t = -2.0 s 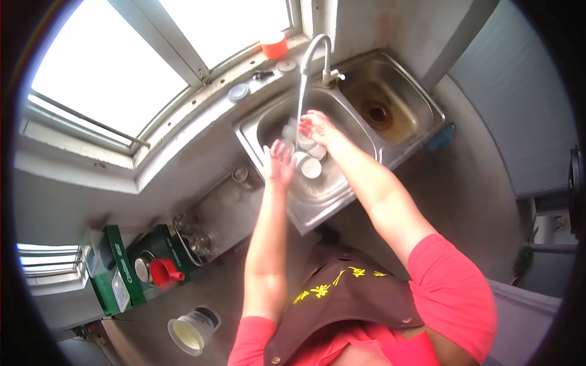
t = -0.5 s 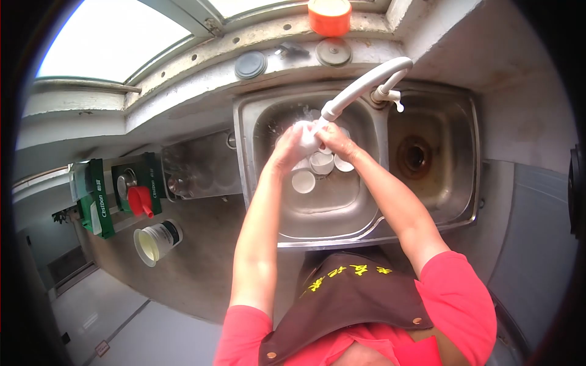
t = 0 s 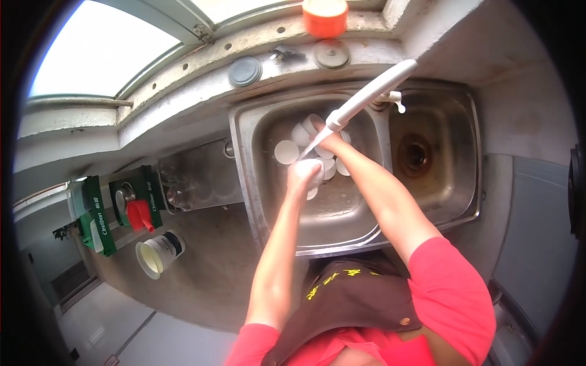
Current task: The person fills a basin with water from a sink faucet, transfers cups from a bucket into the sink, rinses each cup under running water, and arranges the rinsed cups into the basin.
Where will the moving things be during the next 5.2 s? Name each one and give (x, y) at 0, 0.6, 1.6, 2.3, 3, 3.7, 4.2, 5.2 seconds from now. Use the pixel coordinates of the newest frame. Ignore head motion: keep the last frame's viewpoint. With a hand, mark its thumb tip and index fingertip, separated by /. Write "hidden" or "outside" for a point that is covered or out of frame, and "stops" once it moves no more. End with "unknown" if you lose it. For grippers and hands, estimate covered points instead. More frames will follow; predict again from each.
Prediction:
stack of white cups: (310, 171) (302, 174) (299, 188) (301, 179) (298, 184) (298, 210) (263, 251) (160, 314)
left hand: (318, 165)/(311, 159) (296, 168)/(293, 152) (288, 172)/(300, 168) (289, 162)/(305, 160) (286, 170)/(298, 161) (280, 203)/(303, 193) (236, 259)/(258, 232) (149, 322)/(151, 315)
right hand: (310, 136)/(313, 125) (309, 167)/(307, 163) (305, 147)/(304, 146) (328, 155)/(317, 148) (298, 168)/(296, 154) (327, 155)/(326, 128) (313, 144)/(301, 149) (141, 313)/(145, 309)

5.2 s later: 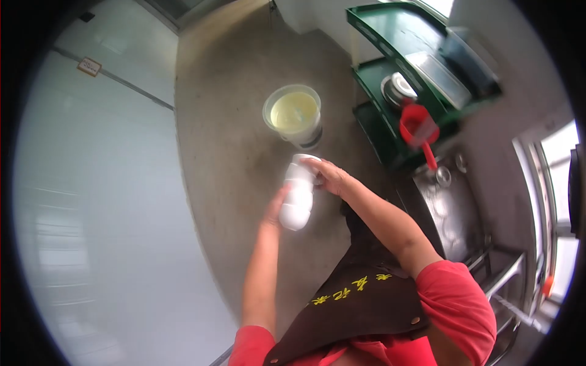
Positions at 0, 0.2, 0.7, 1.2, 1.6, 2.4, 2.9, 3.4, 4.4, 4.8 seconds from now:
stack of white cups: (298, 193) (292, 141) (288, 108) stops
stack of white cups: hidden hidden hidden hidden hidden hidden (487, 318) (481, 311) (508, 313) (502, 309)
left hand: (289, 185)/(302, 185) (284, 126)/(288, 126) (287, 97)/(283, 95) (286, 105)/(281, 94) (278, 103)/(274, 96) (400, 235)/(402, 226) (485, 318)/(492, 309) (478, 317)/(486, 304) (515, 307)/(510, 308) (509, 303)/(504, 303)
right hand: (303, 162)/(301, 163) (292, 109)/(290, 113) (292, 90)/(295, 93) (288, 93)/(297, 100) (305, 111)/(310, 115) outside (478, 346)/(479, 343) (483, 330)/(489, 328) (513, 306)/(507, 301) (479, 308)/(481, 305)

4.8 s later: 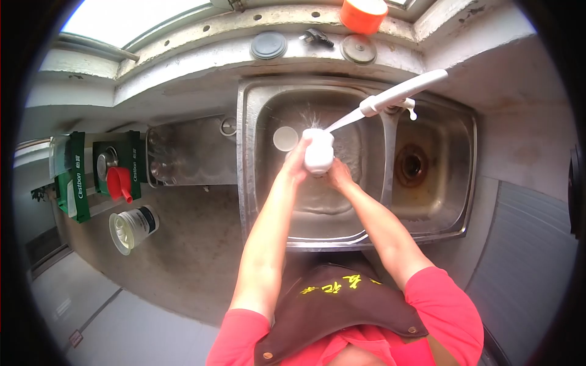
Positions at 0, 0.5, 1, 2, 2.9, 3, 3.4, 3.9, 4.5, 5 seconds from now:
stack of white cups: (318, 152) (308, 159) (291, 188) (285, 195) (218, 258) (191, 277) (151, 321) (111, 280) (113, 241) (118, 242)
left hand: (310, 137)/(317, 137) (299, 143)/(318, 145) (274, 169)/(296, 168) (269, 182)/(294, 177) (205, 251)/(232, 240) (183, 274)/(201, 263) (147, 322)/(149, 314) (108, 284)/(110, 277) (115, 244)/(116, 238) (121, 240)/(127, 245)
right hand: (323, 169)/(326, 161) (315, 142)/(313, 142) (281, 153)/(285, 124) (302, 157)/(288, 140) (210, 230)/(212, 213) (180, 253)/(186, 240) (139, 308)/(144, 305) (108, 272)/(113, 272) (115, 241)/(121, 240) (117, 243)/(122, 237)

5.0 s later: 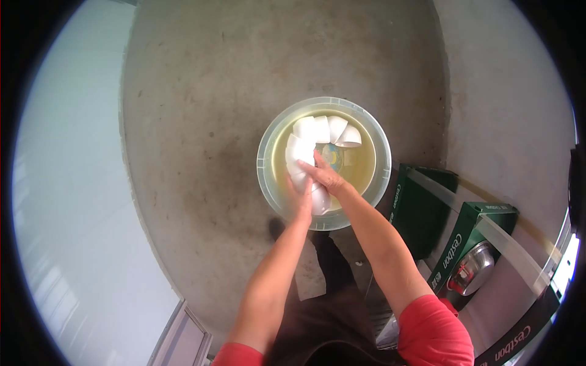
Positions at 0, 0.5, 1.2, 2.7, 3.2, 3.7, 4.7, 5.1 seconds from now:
stack of white cups: (304, 171) (293, 163) stops
small white cup: hidden hidden hidden outside outside (371, 364) outside (301, 321)
left hand: (310, 175)/(288, 171) (303, 199)/(279, 186) (233, 286)/(218, 264) outside outside outside/(377, 365) outside (304, 312)/(300, 293)
right hand: (300, 163)/(307, 148) (297, 164)/(308, 152) (357, 361)/(357, 359) outside outside outside outside (295, 325)/(318, 300)

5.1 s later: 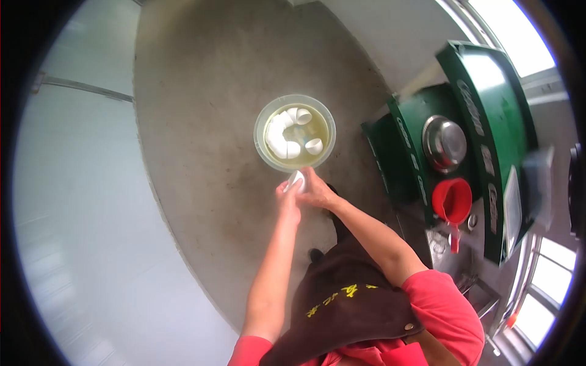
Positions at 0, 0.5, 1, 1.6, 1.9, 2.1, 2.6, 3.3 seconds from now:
small white cup: (296, 182) (308, 108) (299, 136) (301, 126) (301, 126) (301, 126) hidden hidden
left hand: (298, 182)/(295, 179) (315, 147)/(315, 144) (300, 153)/(298, 151) (265, 236)/(261, 234) (271, 262)/(269, 261) (306, 322)/(307, 321) outside/(352, 365) outside
right hand: (296, 194)/(303, 169) (317, 124)/(315, 106) (313, 147)/(301, 140) (329, 135)/(334, 130) (326, 134)/(332, 129) (335, 141)/(349, 133) (320, 271)/(323, 262) outside

